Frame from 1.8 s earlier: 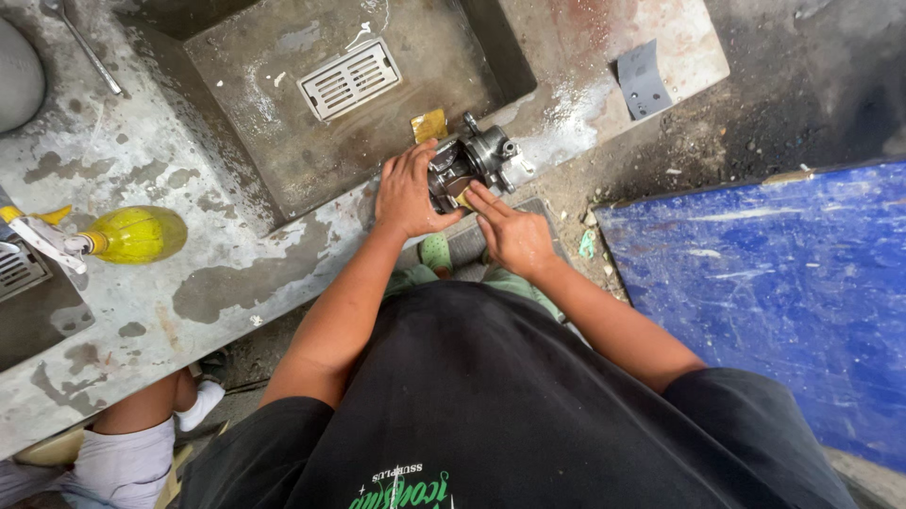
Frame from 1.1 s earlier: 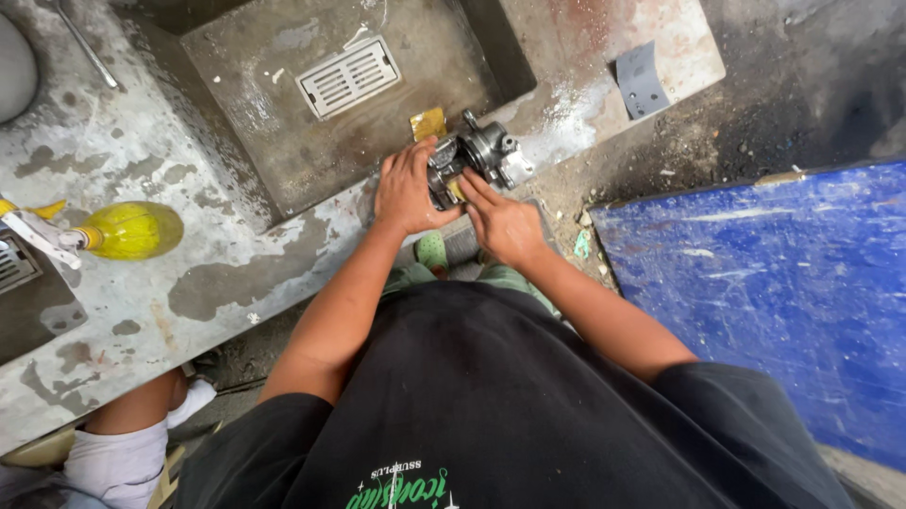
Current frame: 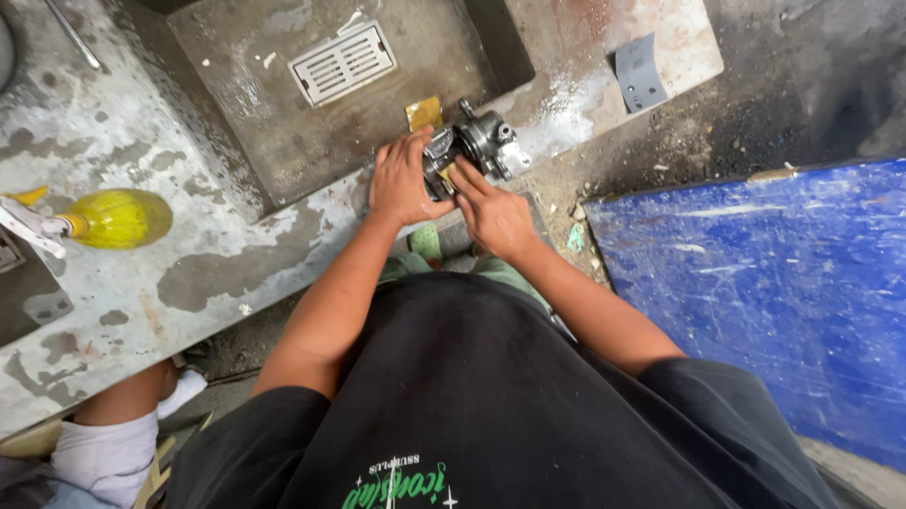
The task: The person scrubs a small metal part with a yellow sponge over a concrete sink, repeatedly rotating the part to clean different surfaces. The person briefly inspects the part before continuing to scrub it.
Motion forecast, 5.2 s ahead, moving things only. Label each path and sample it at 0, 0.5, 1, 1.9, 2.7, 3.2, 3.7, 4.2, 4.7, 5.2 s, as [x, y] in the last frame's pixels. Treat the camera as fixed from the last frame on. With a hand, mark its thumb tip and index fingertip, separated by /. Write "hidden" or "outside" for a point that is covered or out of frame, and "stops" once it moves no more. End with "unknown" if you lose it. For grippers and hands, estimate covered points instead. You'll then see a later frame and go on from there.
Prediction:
right hand: [465, 202]/[458, 173] [466, 203]/[457, 176] [471, 203]/[459, 177] [468, 196]/[459, 170] [472, 205]/[463, 179] [465, 193]/[456, 170] [462, 198]/[450, 175] [464, 202]/[454, 177] [468, 207]/[453, 176] [460, 223]/[449, 171]

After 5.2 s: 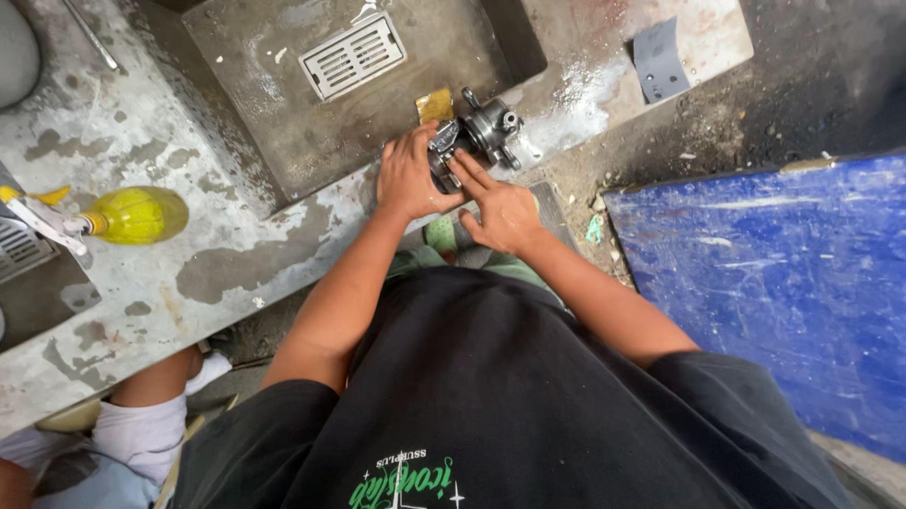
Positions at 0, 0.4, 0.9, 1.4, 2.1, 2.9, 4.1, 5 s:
right hand: [469, 217]/[458, 164] [475, 224]/[453, 167] [481, 225]/[458, 167] [484, 223]/[458, 172] [492, 217]/[456, 169] [490, 211]/[456, 164] [468, 187]/[464, 140] [467, 187]/[452, 159]

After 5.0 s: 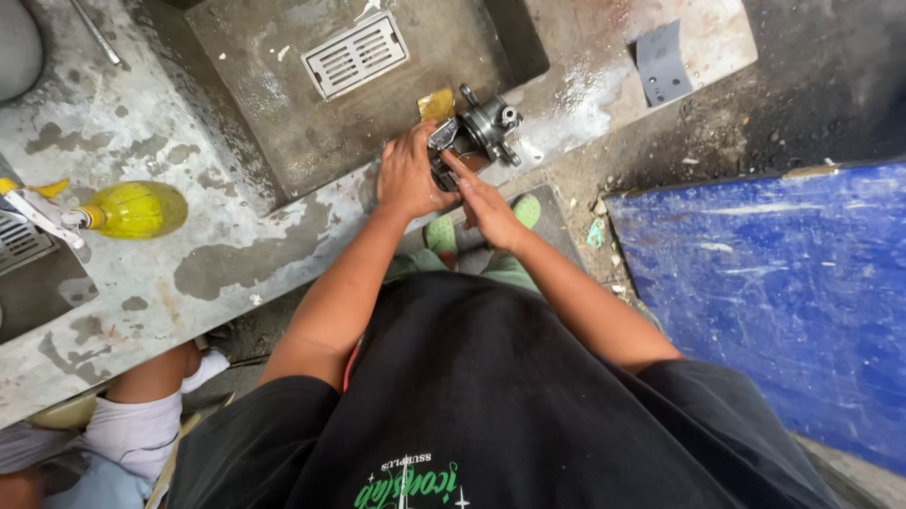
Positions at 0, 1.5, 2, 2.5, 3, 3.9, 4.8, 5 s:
right hand: [468, 188]/[453, 160] [478, 186]/[456, 162] [478, 197]/[461, 171] [474, 193]/[458, 168] [467, 189]/[455, 159] [468, 201]/[460, 166] [467, 203]/[463, 176] [468, 205]/[459, 168]

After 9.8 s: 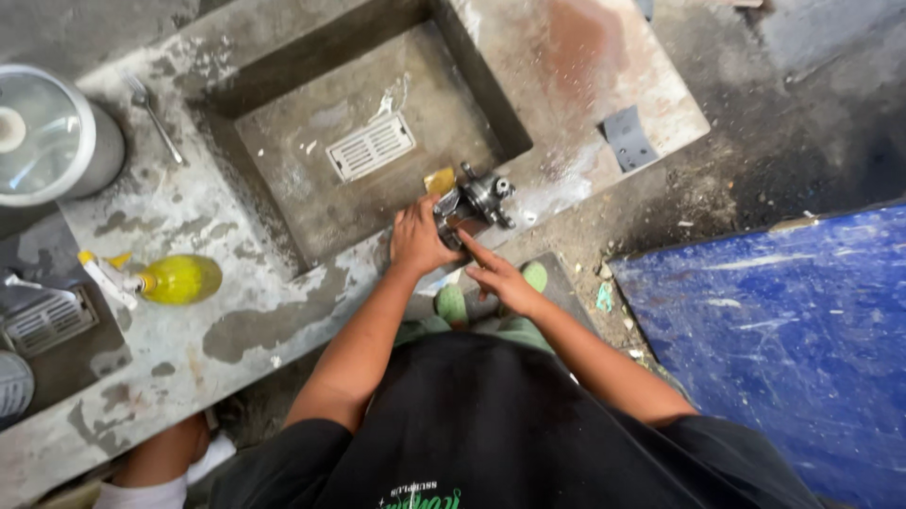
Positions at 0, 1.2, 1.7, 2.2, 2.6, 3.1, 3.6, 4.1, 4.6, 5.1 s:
yellow scrubbing pad: hidden [464, 230] [460, 227] [456, 224] [465, 232] [480, 244] [475, 233] [492, 238] [483, 229] [489, 234]
right hand: [463, 266]/[457, 227] [479, 221]/[469, 206] [466, 251]/[465, 222] [461, 279]/[463, 228] [463, 290]/[469, 228] [452, 290]/[468, 219] [457, 272]/[484, 211] [472, 279]/[485, 220] [471, 269]/[486, 210] [472, 278]/[474, 221]

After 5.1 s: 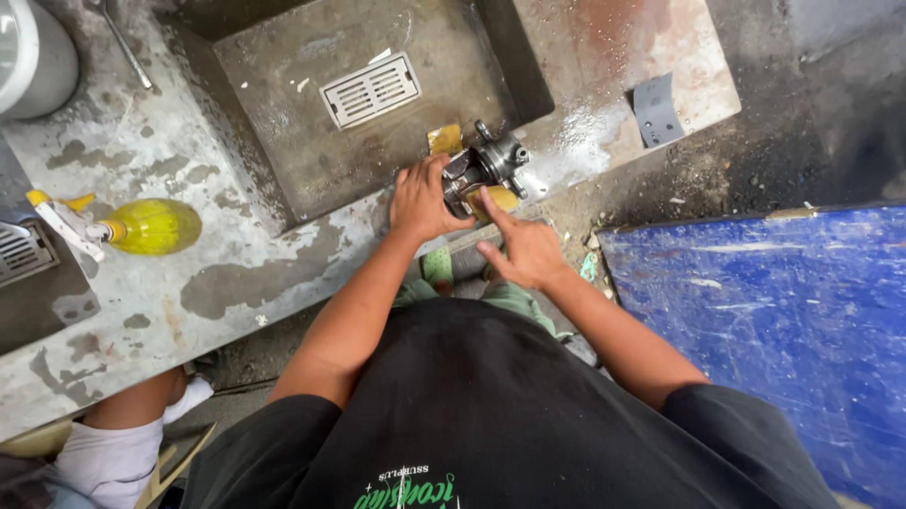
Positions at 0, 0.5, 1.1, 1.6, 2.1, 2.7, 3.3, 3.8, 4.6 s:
yellow scrubbing pad: [494, 201] [489, 193] [495, 194] [484, 185] [492, 189] [486, 193] [480, 187] [497, 202] [484, 196]
right hand: [472, 246]/[479, 185] [479, 242]/[487, 184] [484, 241]/[485, 184] [477, 236]/[481, 177] [485, 237]/[480, 184] [480, 240]/[484, 181] [472, 243]/[480, 179] [476, 244]/[483, 181] [480, 227]/[493, 167]

